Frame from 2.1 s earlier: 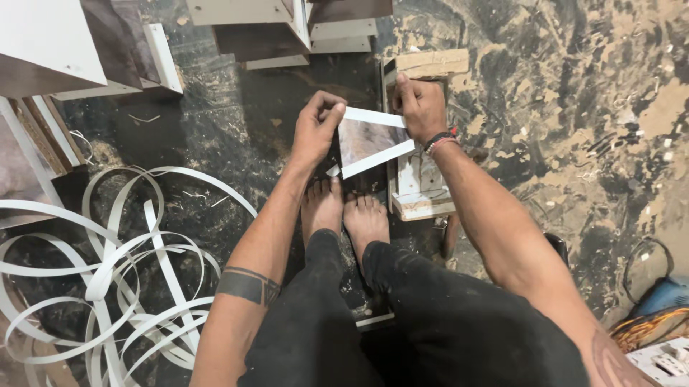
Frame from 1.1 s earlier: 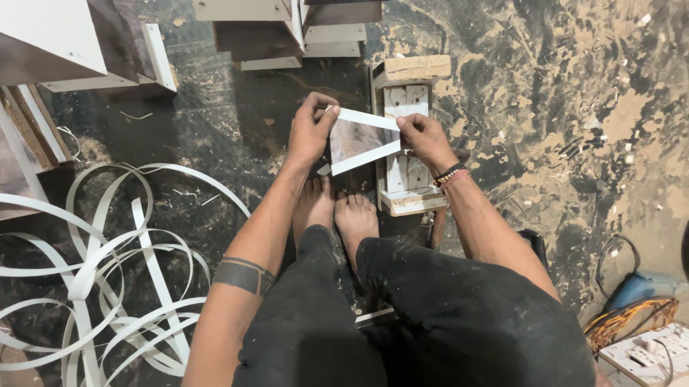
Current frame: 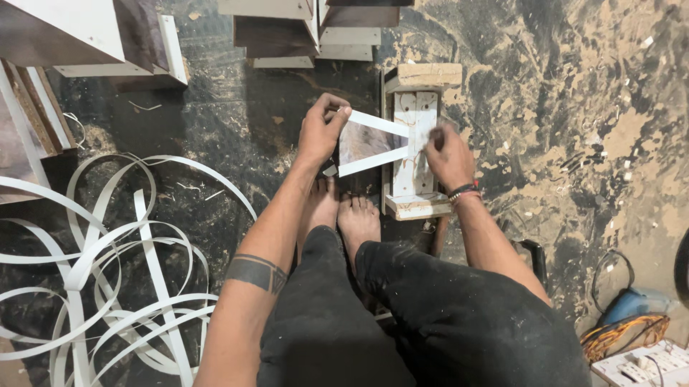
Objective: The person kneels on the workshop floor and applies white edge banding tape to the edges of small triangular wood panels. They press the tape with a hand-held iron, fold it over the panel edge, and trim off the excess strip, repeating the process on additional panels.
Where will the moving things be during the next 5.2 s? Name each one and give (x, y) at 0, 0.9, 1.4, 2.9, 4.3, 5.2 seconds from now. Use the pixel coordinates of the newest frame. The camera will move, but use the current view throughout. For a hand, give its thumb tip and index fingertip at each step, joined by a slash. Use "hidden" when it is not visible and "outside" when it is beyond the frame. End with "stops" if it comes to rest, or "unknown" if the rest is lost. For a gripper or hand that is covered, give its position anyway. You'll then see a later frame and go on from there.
left hand: (348, 110)/(345, 106) (347, 115)/(352, 108) (344, 108)/(348, 101) (332, 115)/(333, 113) (335, 114)/(328, 115) (316, 112)/(308, 110)
right hand: (427, 141)/(433, 136) (392, 129)/(399, 128) (389, 126)/(396, 127) (400, 128)/(401, 130) stops

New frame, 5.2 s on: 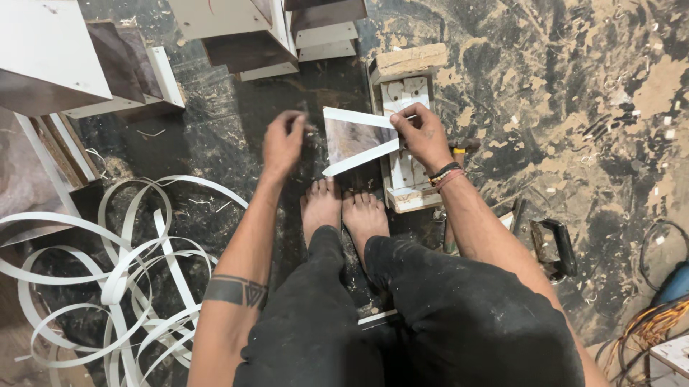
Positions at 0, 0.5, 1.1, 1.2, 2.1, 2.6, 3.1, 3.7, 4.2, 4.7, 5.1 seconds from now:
white trapezoid wood panel assembly: (356, 139) (363, 128) (353, 138) (352, 138) (355, 145) (354, 143) (348, 159) (341, 155) (339, 155) (349, 149) (346, 139)
left hand: (305, 115)/(299, 114) (318, 122)/(325, 133) (331, 159)/(329, 139) (331, 160)/(328, 140) (345, 179)/(334, 156) (346, 181)/(336, 157) (344, 197)/(339, 182) (339, 189)/(334, 178) (343, 190)/(336, 172) (351, 180)/(332, 150) (347, 169)/(329, 146)
right hand: (393, 118)/(397, 120) (411, 123)/(408, 123) (392, 139)/(394, 126) (392, 139)/(393, 125) (387, 160)/(392, 130) (386, 159)/(392, 140) (478, 214)/(479, 209) (437, 254)/(443, 243) (437, 280)/(440, 273) (421, 179)/(426, 167) (378, 151)/(382, 136)

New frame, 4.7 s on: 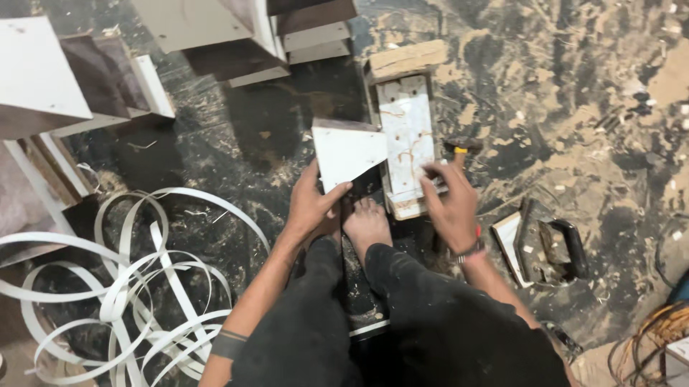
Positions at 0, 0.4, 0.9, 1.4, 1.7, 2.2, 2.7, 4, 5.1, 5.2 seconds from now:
white trapezoid wood panel assembly: (347, 153) (342, 143) (349, 137) (343, 138) (354, 136) stops
long white edge banding tape: (213, 199) (213, 199) (213, 199) (213, 199) (213, 199) (213, 199) (196, 189) (255, 218) stops
left hand: (349, 186)/(329, 155) (344, 174)/(325, 151) (348, 175)/(326, 142) (336, 182)/(326, 158) (342, 178)/(340, 159) (285, 206)/(288, 183) (239, 237)/(248, 214) (350, 179)/(347, 166) stops
right hand: (422, 183)/(428, 171) (376, 153)/(380, 138) (384, 154)/(388, 136) (380, 149)/(382, 133) (394, 150)/(401, 131) (409, 143)/(413, 128) (415, 166)/(406, 167) (398, 136)/(406, 129) (562, 224)/(574, 223) (557, 219)/(567, 223)

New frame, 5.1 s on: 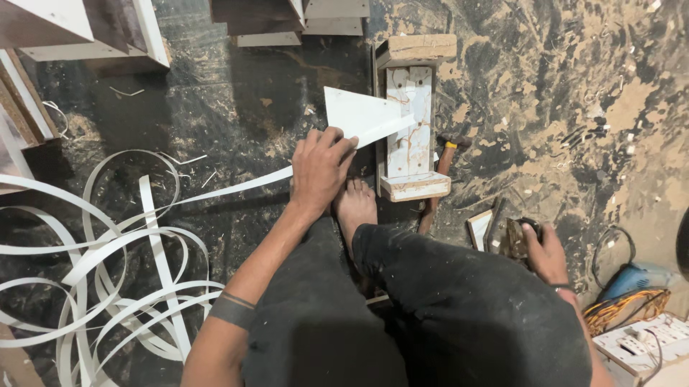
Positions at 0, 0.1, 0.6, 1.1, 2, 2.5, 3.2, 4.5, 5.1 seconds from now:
white trapezoid wood panel assembly: (358, 114) (359, 114) (357, 113) (353, 112) (343, 113) (335, 107) (338, 118) (321, 112) (321, 112)
long white edge banding tape: (253, 185) (251, 184) (249, 185) (247, 181) (239, 186) (228, 191) (225, 191) (223, 197) (213, 204)
hand-held iron with black handle: (517, 236) (515, 232) (504, 175) (422, 127) (399, 126) (353, 132) (394, 124) (398, 122) (338, 138)
left hand: (353, 153)/(354, 142) (353, 152)/(354, 142) (355, 153)/(355, 141) (355, 153)/(355, 141) (357, 154)/(358, 142) (335, 163)/(326, 152) (330, 156)/(327, 152) (331, 151)/(326, 147) (324, 158)/(321, 152)
right hand: (526, 225)/(534, 225) (523, 220)/(529, 225) (516, 157)/(528, 165) (416, 129)/(444, 127) (396, 129)/(424, 128) (349, 146)/(376, 133) (394, 126)/(420, 122) (394, 121)/(425, 116) (337, 146)/(367, 133)

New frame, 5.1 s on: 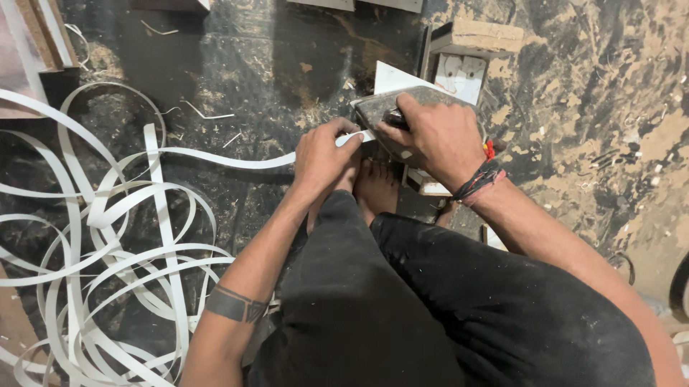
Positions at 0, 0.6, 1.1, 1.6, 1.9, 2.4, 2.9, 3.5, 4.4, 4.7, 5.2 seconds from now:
white trapezoid wood panel assembly: (394, 83) (394, 83) (394, 83) (394, 83) (394, 83) (414, 96) (459, 100) (456, 96) (431, 89) (413, 85) (429, 84)
long white edge banding tape: (256, 164) (259, 162) (259, 181) (235, 153) (232, 29) stops
hand-held iron with black handle: (395, 117) (395, 116) (396, 116) (395, 115) (400, 118) (472, 123) (531, 232) (539, 236) stops
left hand: (359, 136)/(355, 130) (365, 136)/(356, 132) (365, 142)/(362, 134) (332, 160)/(330, 140) (359, 138)/(355, 125) (376, 142)/(373, 131) (375, 147)/(371, 133) (379, 140)/(381, 125) (381, 141)/(383, 127) (379, 142)/(381, 131) (382, 139)/(378, 125)
right hand: (379, 126)/(413, 117) (379, 123)/(414, 113) (378, 124)/(413, 113) (379, 123)/(412, 113) (384, 126)/(418, 116) (460, 116)/(484, 112) (543, 206)/(555, 214) (487, 168)/(500, 154) (421, 127)/(427, 115) (376, 76)/(379, 48) (423, 59)/(450, 26)

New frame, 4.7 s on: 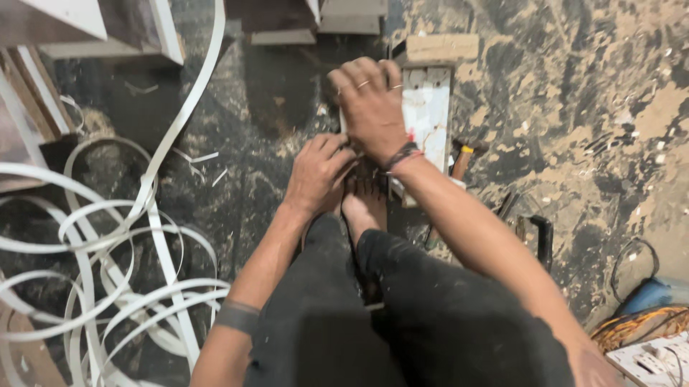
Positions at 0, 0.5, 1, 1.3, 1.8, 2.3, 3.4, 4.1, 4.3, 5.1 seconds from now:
white trapezoid wood panel assembly: (350, 118) (369, 119) stops
left hand: (354, 163)/(354, 152) (356, 160)/(350, 147) (352, 154)/(349, 147) (351, 153)/(349, 147) (351, 154)/(348, 146) (351, 152)/(349, 143) (351, 155)/(351, 145) (351, 157)/(350, 145) (351, 157)/(349, 144) (212, 113)/(192, 97)
right hand: (343, 101)/(340, 76) (388, 78)/(407, 44) (396, 130)/(417, 112) (411, 125)/(417, 114) (416, 125)/(419, 117) (418, 125)/(419, 122) (403, 126)/(417, 110) (391, 133)/(433, 96) (400, 124)/(418, 107) (406, 123)/(413, 120)

